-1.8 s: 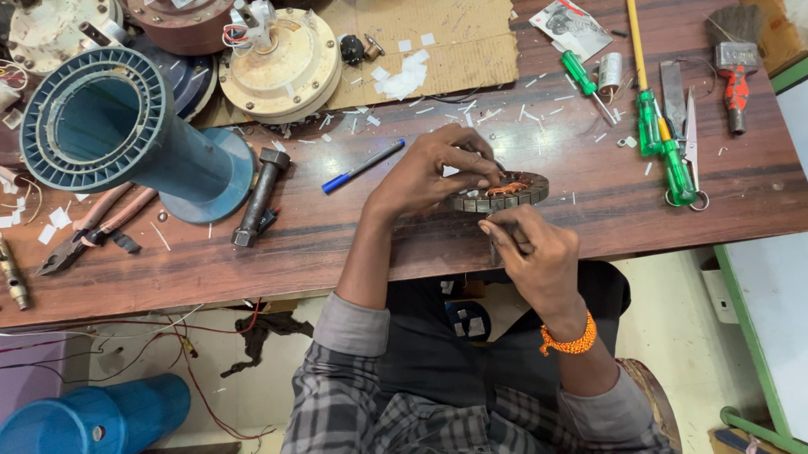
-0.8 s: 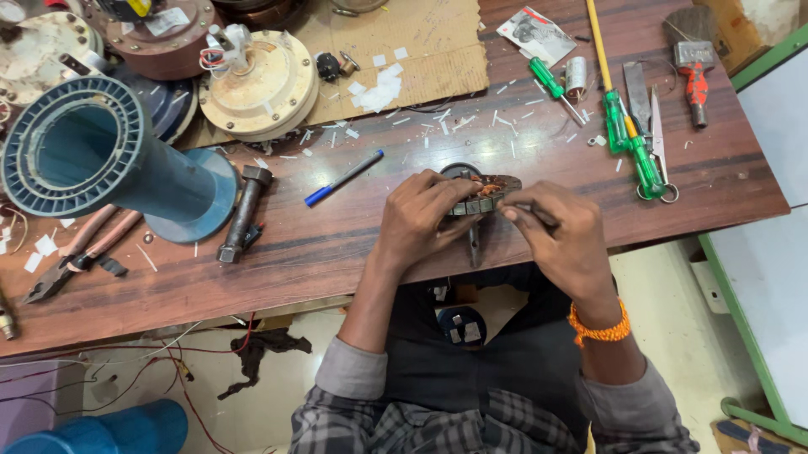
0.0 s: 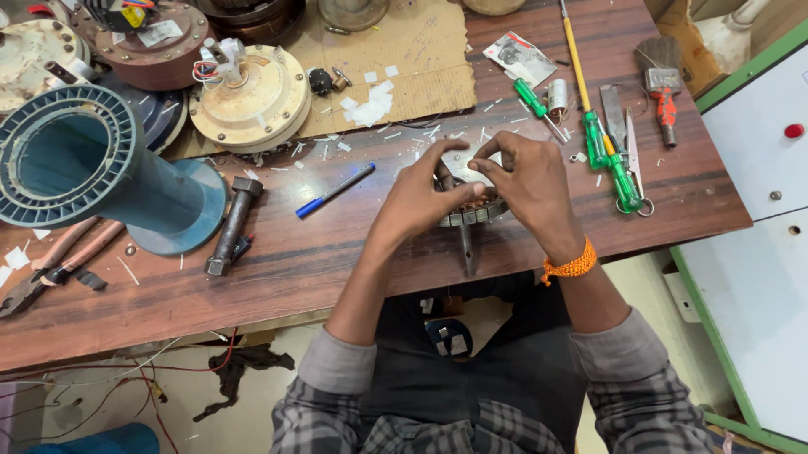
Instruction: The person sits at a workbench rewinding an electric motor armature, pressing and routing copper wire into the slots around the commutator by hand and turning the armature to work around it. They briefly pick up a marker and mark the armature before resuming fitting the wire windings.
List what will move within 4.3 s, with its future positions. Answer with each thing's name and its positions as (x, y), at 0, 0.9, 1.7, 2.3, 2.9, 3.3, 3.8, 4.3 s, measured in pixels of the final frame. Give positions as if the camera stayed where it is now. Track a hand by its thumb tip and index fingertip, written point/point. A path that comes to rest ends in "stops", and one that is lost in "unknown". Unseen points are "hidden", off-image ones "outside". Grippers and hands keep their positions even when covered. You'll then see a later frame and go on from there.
thin copper wire strand: (470, 164) (466, 253) (496, 199) (486, 185) (493, 185) (477, 154) (497, 191) (468, 237)
left hand: (479, 193)/(462, 155) (455, 201)/(469, 193) (465, 227)/(468, 195) (477, 227)/(474, 195) (479, 230)/(478, 195) (483, 221)/(470, 181) (477, 201)/(489, 189) (462, 200)/(473, 189)
right hand: (474, 164)/(484, 158) (472, 252)/(474, 252) (503, 202)/(503, 197) (491, 180)/(491, 173) (501, 186)/(503, 181) (478, 151)/(482, 146) (499, 189)/(507, 179) (474, 238)/(477, 234)

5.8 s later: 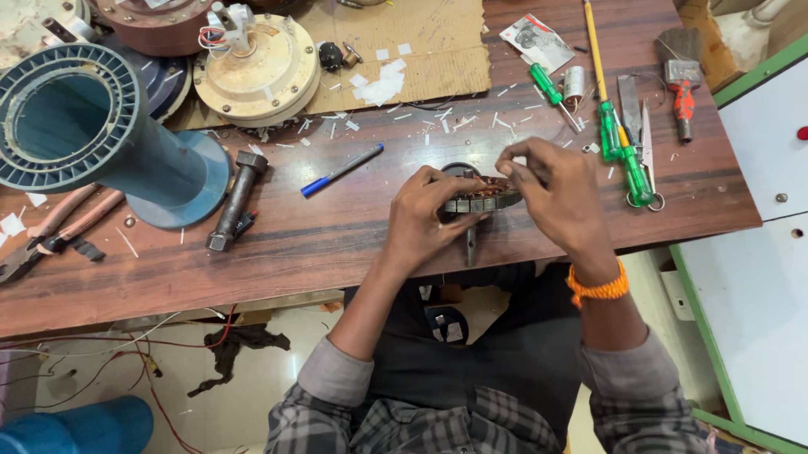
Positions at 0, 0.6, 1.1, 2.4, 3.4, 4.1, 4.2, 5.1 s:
thin copper wire strand: (497, 166) (479, 195) (479, 227) (501, 177) (487, 159) (483, 222) (489, 226) (514, 219)
left hand: (484, 216)/(480, 184) (478, 186)/(486, 177) (470, 189)/(484, 179) (483, 213)/(481, 188) (496, 205)/(480, 174) (477, 195)/(488, 184) (478, 194)/(490, 182) (486, 218)/(491, 183)
right hand: (504, 166)/(506, 161) (485, 197)/(496, 190) (485, 225)/(494, 228) (507, 176)/(507, 172) (490, 157)/(496, 148) (488, 219)/(500, 214) (496, 224)/(504, 220) (520, 217)/(524, 220)

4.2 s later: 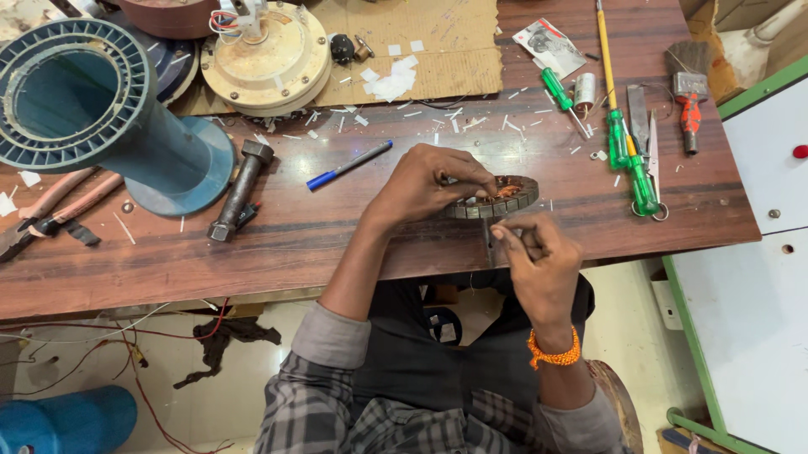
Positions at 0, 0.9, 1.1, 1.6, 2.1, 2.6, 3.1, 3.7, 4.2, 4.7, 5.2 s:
thin copper wire strand: (491, 228) (515, 223) (515, 228) (489, 262) (507, 218) (510, 183) (504, 157) (480, 229) (502, 225) (526, 242) (511, 168)
left hand: (482, 196)/(495, 185) (489, 220)/(496, 186) (479, 222)/(483, 191) (481, 234)/(480, 193) (481, 221)/(483, 195) (494, 225)/(494, 186) (513, 184)/(506, 144) (477, 198)/(490, 184) (477, 216)/(481, 189) (486, 224)/(488, 191) (486, 230)/(486, 195)
right hand: (498, 227)/(506, 224) (522, 221)/(525, 225) (522, 231)/(521, 225) (496, 264)/(501, 259) (512, 216)/(520, 209) (519, 179)/(518, 170) (507, 153)/(521, 146) (485, 228)/(496, 227) (507, 223)/(514, 230) (536, 244)/(536, 240) (516, 169)/(522, 168)

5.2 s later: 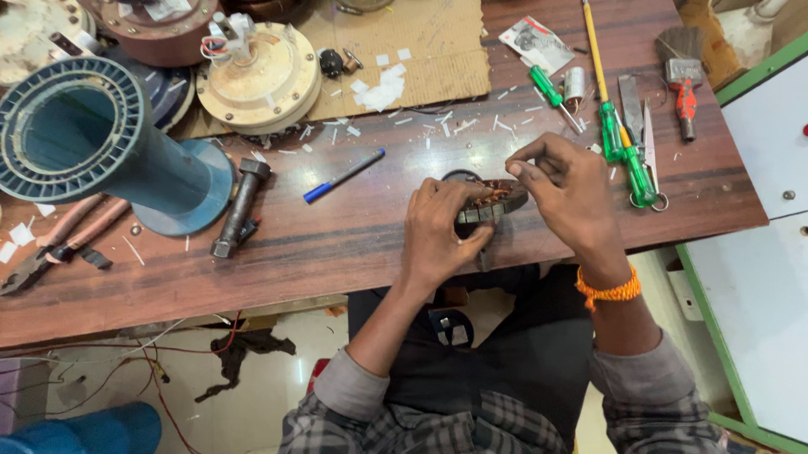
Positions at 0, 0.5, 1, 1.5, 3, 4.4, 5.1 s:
thin copper wire strand: (508, 166) (490, 155) (490, 220) (489, 232) (508, 216) (477, 224) (490, 232)
left hand: (487, 230)/(484, 195) (508, 187)/(481, 149) (476, 196)/(486, 186) (471, 197)/(486, 186) (481, 230)/(485, 199) (474, 198)/(484, 188) (471, 199)/(483, 186)
right hand: (512, 167)/(519, 166) (496, 155)/(506, 149) (493, 218)/(506, 211) (496, 230)/(504, 236) (514, 215)/(518, 203) (484, 222)/(494, 212) (497, 232)/(501, 234)

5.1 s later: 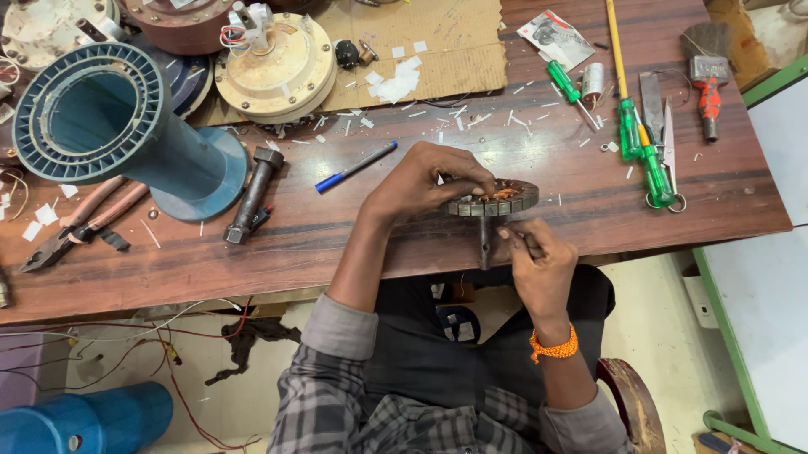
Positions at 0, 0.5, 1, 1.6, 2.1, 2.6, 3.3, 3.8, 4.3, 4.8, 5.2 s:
thin copper wire strand: (500, 230) (529, 232) (523, 199) (502, 165) (492, 228) (511, 229) (527, 230) (510, 211) (520, 185) (511, 169) (511, 201)
left hand: (481, 194)/(494, 182) (498, 222)/(495, 189) (493, 224)/(490, 197) (509, 191)/(496, 152) (483, 204)/(497, 192) (484, 200)/(497, 187) (498, 219)/(498, 183) (486, 219)/(486, 188) (497, 225)/(494, 191) (515, 190)/(496, 151) (499, 188)/(507, 179)
right hand: (507, 229)/(511, 232) (543, 241)/(542, 235) (532, 202)/(529, 195) (510, 164)/(510, 159) (496, 226)/(509, 215) (516, 227)/(526, 232) (537, 230)/(539, 227) (521, 213)/(523, 203) (530, 186)/(535, 183) (518, 168)/(521, 162) (515, 201)/(522, 195)

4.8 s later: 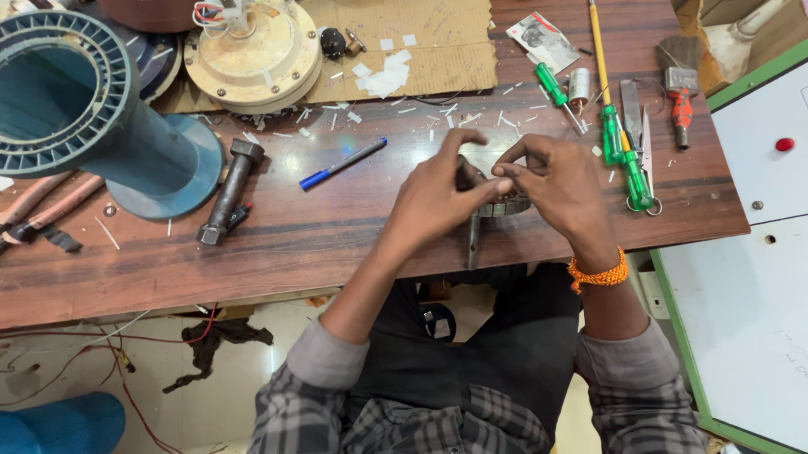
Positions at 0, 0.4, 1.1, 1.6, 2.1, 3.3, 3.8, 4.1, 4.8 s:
motor armature with copper windings: (492, 202) (475, 202) (478, 199) (476, 202) (473, 202) (487, 204) (482, 200) (486, 201) (477, 200)
thin copper wire strand: (495, 169) (496, 202) (476, 239) (488, 232) (497, 223) (485, 164) (484, 218) (483, 231) (493, 228)
left hand: (502, 191)/(482, 152) (485, 188)/(492, 180) (460, 193)/(475, 181) (473, 231)/(475, 184) (467, 220)/(466, 190) (500, 180)/(484, 149) (475, 195)/(489, 182) (473, 196)/(486, 184) (464, 200)/(473, 185)
right hand: (502, 168)/(504, 163) (501, 202)/(508, 196) (482, 238)/(487, 239) (493, 236)/(493, 234) (508, 229)/(504, 217) (490, 165)/(505, 152) (489, 216)/(500, 207) (487, 227)/(492, 228) (497, 229)/(505, 230)

